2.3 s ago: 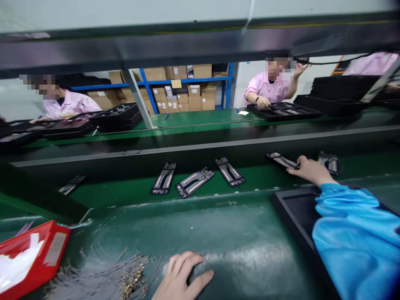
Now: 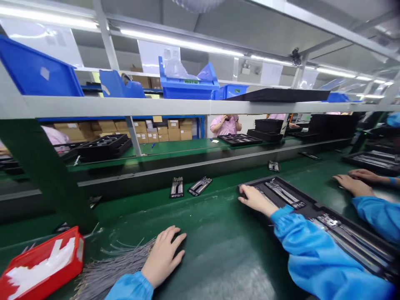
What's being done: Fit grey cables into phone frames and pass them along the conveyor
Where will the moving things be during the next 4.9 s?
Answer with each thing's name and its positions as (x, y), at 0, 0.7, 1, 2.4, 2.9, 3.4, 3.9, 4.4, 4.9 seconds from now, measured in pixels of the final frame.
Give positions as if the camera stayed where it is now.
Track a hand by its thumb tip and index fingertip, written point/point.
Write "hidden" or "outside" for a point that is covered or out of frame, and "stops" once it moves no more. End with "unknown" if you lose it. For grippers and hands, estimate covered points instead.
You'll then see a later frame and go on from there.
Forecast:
black tweezers: hidden hidden hidden hidden hidden (201, 253) (200, 252) (204, 233) (203, 230)
black phone frame: (260, 193) (265, 201) stops
black phone frame: (177, 187) (182, 184) (180, 195) hidden hidden (208, 240) (207, 239) (210, 224) (212, 226)
left hand: (180, 250)/(186, 235) outside/(160, 235) (135, 280)/(148, 242) outside outside (37, 280)/(41, 265) (153, 279)/(156, 274) (168, 272)/(167, 264) (171, 242)/(171, 246)
right hand: (241, 198)/(242, 194) (176, 194)/(180, 187) (184, 206)/(185, 198) unknown

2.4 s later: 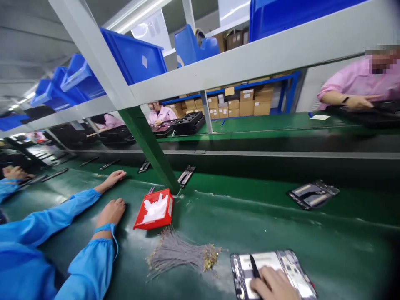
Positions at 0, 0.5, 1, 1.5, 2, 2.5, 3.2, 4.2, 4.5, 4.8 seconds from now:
black tweezers: hidden hidden (277, 295) (276, 295) (286, 272) (285, 268) (282, 250) (283, 255) stops
black phone frame: hidden hidden (289, 280) (288, 280) (297, 260) (300, 267) stops
thin grey cable: hidden hidden hidden hidden hidden (229, 275) (256, 249) stops
left hand: (132, 204)/(132, 203) (124, 207)/(124, 213) (152, 214)/(155, 205) (215, 276)/(218, 273) (230, 280)/(230, 271) (236, 253)/(236, 259) (251, 252)/(252, 258) stops

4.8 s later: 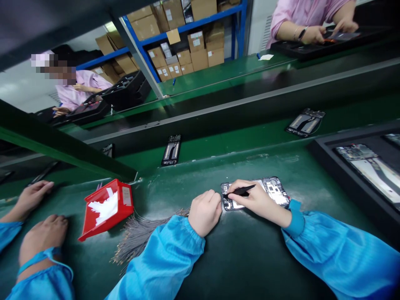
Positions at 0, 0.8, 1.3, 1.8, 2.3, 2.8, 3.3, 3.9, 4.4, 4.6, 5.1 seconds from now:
black tweezers: (241, 191) (241, 192) (240, 199) (259, 193) (277, 197) (273, 204) (271, 204) (272, 205) (269, 219) (268, 221) (257, 192)
black phone frame: (254, 193) (254, 194) (253, 194) (253, 195) (228, 195) (223, 194) stops
thin grey cable: (223, 197) (223, 198) (224, 199) (222, 205) (226, 204) (243, 210) (246, 212) (246, 212) (245, 212) (245, 212) hidden
left hand: (218, 200)/(218, 206) (219, 201)/(218, 206) (222, 203)/(221, 207) (218, 210)/(221, 210) (231, 217)/(229, 218) (237, 214)/(236, 216) (239, 211)/(236, 214) (239, 211)/(236, 213) (239, 211)/(237, 213) (239, 211)/(237, 213) (242, 205)/(242, 205)
right hand: (230, 195)/(229, 195) (230, 196)/(229, 197) (230, 201)/(230, 203) (251, 192)/(251, 195) (265, 197)/(265, 199) (261, 207)/(256, 206) (261, 210)/(259, 209) (260, 210)/(259, 210) (259, 218)/(257, 219) (258, 220)/(256, 223) (252, 200)/(244, 193)

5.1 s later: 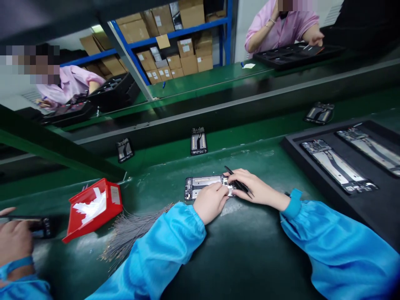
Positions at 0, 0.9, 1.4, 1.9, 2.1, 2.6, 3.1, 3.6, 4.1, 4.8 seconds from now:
black tweezers: (239, 182) (237, 183) (237, 184) (237, 182) (237, 182) (230, 177) (227, 175) (224, 175) stops
black phone frame: (210, 187) (209, 183) (209, 183) (210, 182) (209, 183) (207, 184) (206, 184) (204, 186) (201, 187) (201, 187)
left hand: (227, 196)/(227, 196) (225, 195)/(232, 195) (225, 198)/(233, 196) (216, 196)/(227, 195) (215, 197)/(226, 196) (215, 197)/(226, 196) (214, 197)/(223, 196) (214, 197)/(224, 197) (215, 196)/(223, 197) (214, 192)/(218, 194)
right hand: (234, 190)/(228, 184) (235, 188)/(228, 187) (236, 189)/(228, 187) (235, 189)/(228, 186) (233, 190)/(227, 185) (233, 188)/(224, 181) (228, 190)/(222, 179) (227, 191)/(221, 180) stops

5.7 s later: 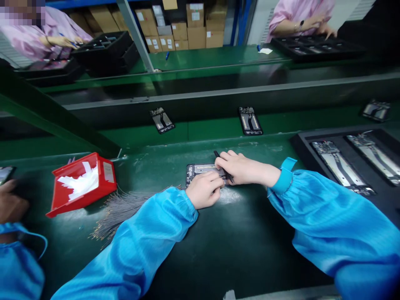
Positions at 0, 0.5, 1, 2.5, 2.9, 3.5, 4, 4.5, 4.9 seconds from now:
black tweezers: (223, 166) (223, 139) hidden (224, 189) (227, 187) (226, 167) (227, 169) stops
black phone frame: (210, 175) (207, 147) (260, 116) stops
black phone frame: (250, 121) (250, 121) (253, 115) (221, 181) (239, 180) (243, 181) (241, 179) stops
thin grey cable: hidden hidden hidden hidden hidden (206, 186) (211, 177) stops
left hand: (217, 188)/(222, 189) (215, 181)/(220, 182) (214, 178)/(218, 172) (191, 197)/(192, 193) (192, 199)/(193, 203) (200, 192)/(201, 194) (206, 180)/(207, 182) stops
right hand: (226, 177)/(220, 169) (227, 147)/(222, 141) (250, 126)/(252, 121) (217, 199)/(221, 191) (221, 188)/(224, 189) (220, 171)/(215, 170) (220, 174)/(218, 173) (216, 176)/(214, 175) (217, 176)/(215, 175)

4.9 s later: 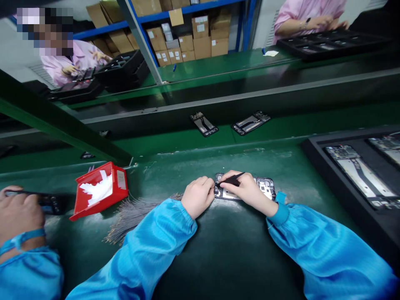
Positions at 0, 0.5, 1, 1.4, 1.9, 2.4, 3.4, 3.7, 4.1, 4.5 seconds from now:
black tweezers: (231, 179) (230, 182) (246, 180) (282, 178) (281, 196) (278, 195) (258, 186) (253, 183) (253, 183) (251, 186)
black phone frame: (244, 187) (245, 188) (245, 189) (242, 189) (225, 188) (225, 188) (225, 186) (224, 185) (222, 186) (220, 185)
thin grey cable: (216, 185) (216, 185) (212, 185) (231, 197) (244, 201) (246, 203) hidden hidden hidden hidden
left hand: (211, 189)/(212, 191) (211, 189)/(212, 191) (208, 189)/(210, 190) (224, 205)/(221, 207) (232, 203)/(233, 204) (234, 203)/(232, 205) unknown
right hand: (222, 184)/(220, 183) (222, 186)/(219, 185) (238, 181)/(237, 182) (271, 181)/(272, 183) (264, 197)/(263, 196) (263, 200)/(261, 199) unknown

